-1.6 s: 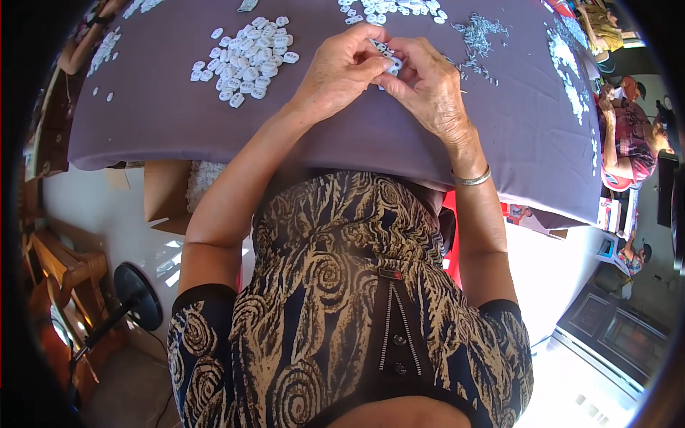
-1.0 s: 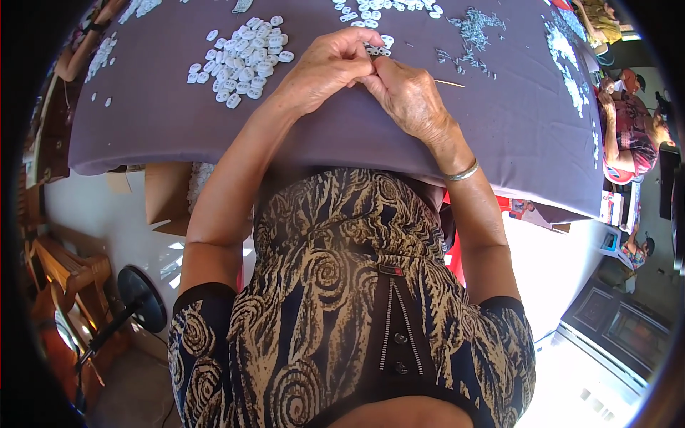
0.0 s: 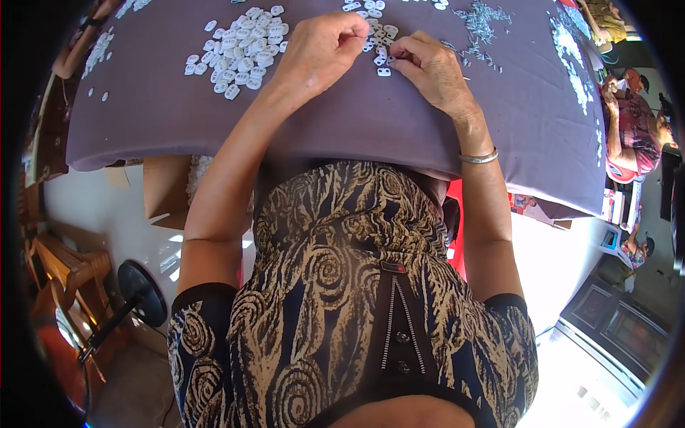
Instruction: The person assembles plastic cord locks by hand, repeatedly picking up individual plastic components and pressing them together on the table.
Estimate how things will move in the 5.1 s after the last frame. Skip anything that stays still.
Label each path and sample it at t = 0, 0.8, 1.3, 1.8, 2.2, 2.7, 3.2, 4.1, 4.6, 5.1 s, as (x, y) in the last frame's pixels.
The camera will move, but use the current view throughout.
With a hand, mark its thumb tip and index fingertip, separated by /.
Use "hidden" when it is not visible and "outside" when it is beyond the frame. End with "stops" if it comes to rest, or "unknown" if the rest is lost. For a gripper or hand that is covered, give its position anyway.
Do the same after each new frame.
white two-hole cord lock slider: (390, 60) (390, 49) (388, 49) (383, 48) (382, 44) (383, 42) (385, 45) (384, 48) (339, 20) (346, 20)
left hand: (360, 38)/(361, 35) (386, 54)/(391, 29) (382, 48)/(386, 28) (377, 47)/(379, 26) (377, 44)/(377, 20) (377, 43)/(375, 20) (379, 46)/(377, 22) (380, 42)/(376, 29) (329, 18)/outside (334, 19)/outside
right hand: (398, 60)/(397, 49) (400, 52)/(396, 47) (410, 45)/(406, 41) (415, 33)/(419, 29) (396, 23)/(389, 24) (389, 27)/(379, 28) (388, 32)/(382, 32) (398, 20)/(388, 29) (419, 22)/(415, 22) (392, 32)/(395, 26)

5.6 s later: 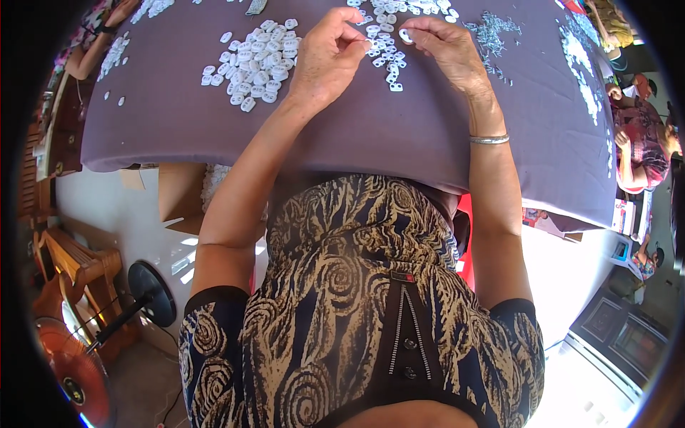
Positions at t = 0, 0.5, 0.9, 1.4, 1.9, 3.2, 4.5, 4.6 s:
white two-hole cord lock slider: (370, 44) (379, 49) (377, 48) (383, 56) (389, 56) (390, 57) hidden hidden
white oval cord lock housing: (406, 36) (413, 46) (419, 54) (408, 39) (396, 42) (392, 49) (386, 45) (384, 45)
left hand: (364, 43)/(360, 21) (370, 47)/(369, 25) (369, 46)/(369, 25) (376, 53)/(371, 31) (385, 57)/(374, 29) (384, 56)/(376, 30) (387, 56)/(402, 44) (385, 55)/(402, 43)
right hand: (410, 33)/(404, 28) (426, 48)/(432, 42) (431, 40)/(431, 33) (409, 41)/(409, 40) (402, 38)/(394, 33) (387, 62)/(391, 49) (380, 69)/(397, 66) (377, 67)/(397, 67)

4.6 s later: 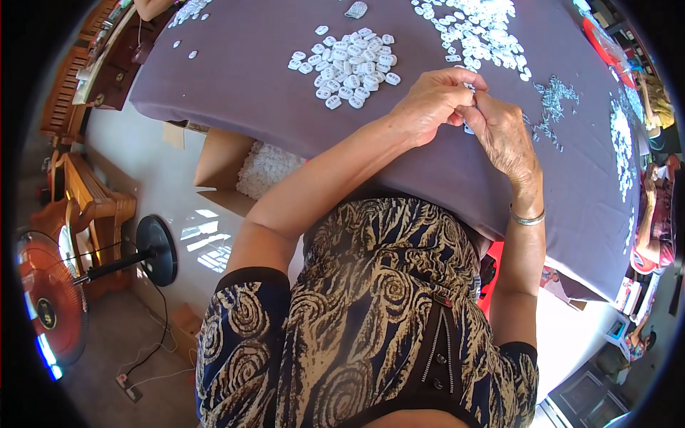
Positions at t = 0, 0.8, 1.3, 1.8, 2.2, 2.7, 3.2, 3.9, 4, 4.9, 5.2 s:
left hand: (470, 99)/(486, 92) (455, 80)/(459, 77) (463, 79)/(466, 75) (408, 73)/(409, 73) (387, 59)/(385, 54) (423, 69)/(418, 59) (435, 82)/(438, 81) (467, 118)/(477, 106) (469, 119)/(480, 106) (465, 113)/(478, 97) (468, 110)/(479, 94)
right hand: (461, 107)/(475, 111) (453, 102)/(464, 90) (468, 95)/(472, 95) (530, 70)/(531, 65) (509, 60)/(515, 58) (475, 86)/(487, 84) (484, 105)/(485, 102) (479, 120)/(481, 121) (480, 121)/(480, 121) (493, 115)/(492, 113) (541, 125)/(543, 122)

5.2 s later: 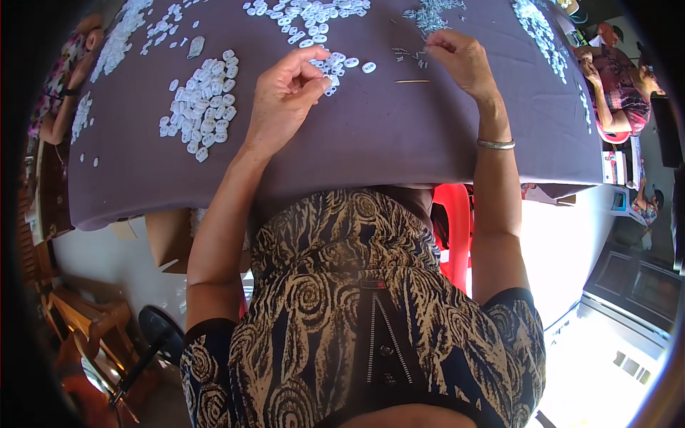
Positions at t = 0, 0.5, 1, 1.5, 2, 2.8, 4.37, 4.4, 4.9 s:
white two-hole cord lock slider: (333, 80) (336, 75) (332, 68) (336, 70) (337, 71) (323, 62) (342, 74) (343, 74) (346, 79)
left hand: (327, 80)/(331, 57) (333, 75)/(332, 50) (329, 71)/(324, 40) (330, 72)/(327, 43) (332, 73)/(327, 45) (318, 64)/(310, 36) (338, 76)/(330, 51) stops
right hand: (428, 48)/(430, 45) (415, 47)/(417, 47) (335, 53)/(329, 55) (337, 53)/(329, 55) (337, 54)/(329, 56) (346, 38)/(343, 44) (351, 54)/(344, 50) stops

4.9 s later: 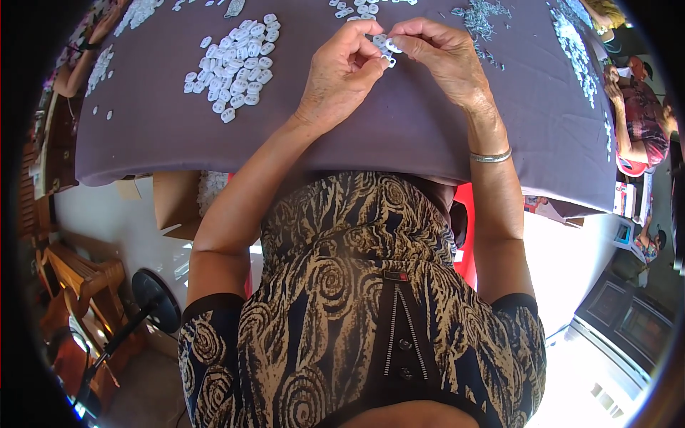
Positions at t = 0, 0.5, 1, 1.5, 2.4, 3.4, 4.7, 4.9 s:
white oval cord lock housing: (394, 45) (385, 48) (391, 44) (384, 51) (358, 55) hidden hidden hidden
left hand: (384, 62)/(381, 34) (382, 57)/(377, 30) (378, 48)/(378, 30) (381, 44)/(374, 27) (352, 48)/(359, 36) (327, 40)/(325, 36) (350, 30)/(345, 43) (361, 33)/(361, 37)
right hand: (400, 39)/(391, 35) (389, 48)/(384, 40) (386, 60)/(387, 35) (379, 62)/(375, 34) (348, 73)/(370, 53) (456, 46)/(460, 46) (386, 61)/(377, 51) (388, 60)/(384, 52)

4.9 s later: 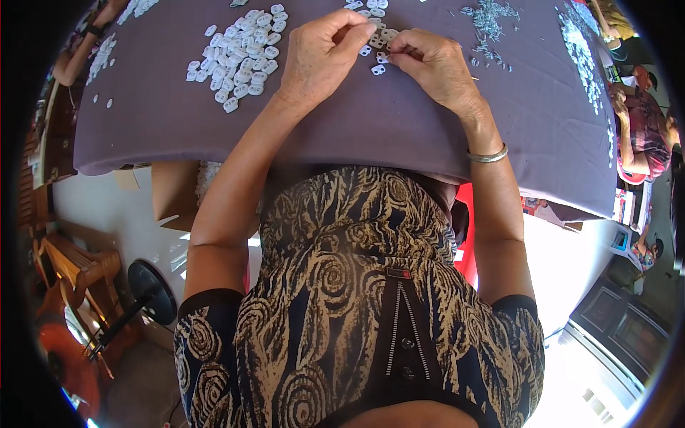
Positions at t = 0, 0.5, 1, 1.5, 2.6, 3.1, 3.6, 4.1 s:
white two-hole cord lock slider: (383, 57) (391, 49) (392, 46) hidden (387, 45) (386, 42) (393, 47) (396, 50)
left hand: (371, 28)/(370, 32) (387, 52)/(390, 27) (389, 46)/(391, 27) (385, 43)/(392, 33) (381, 50)/(387, 31) (378, 42)/(378, 26) (382, 46)/(383, 28) (390, 50)/(387, 29)
right hand: (396, 56)/(393, 48) (401, 47)/(395, 46) (404, 42)/(396, 42) (395, 44)/(391, 40) (401, 44)/(397, 46) (399, 57)/(403, 53) (407, 36)/(399, 38) (409, 37)/(397, 34)

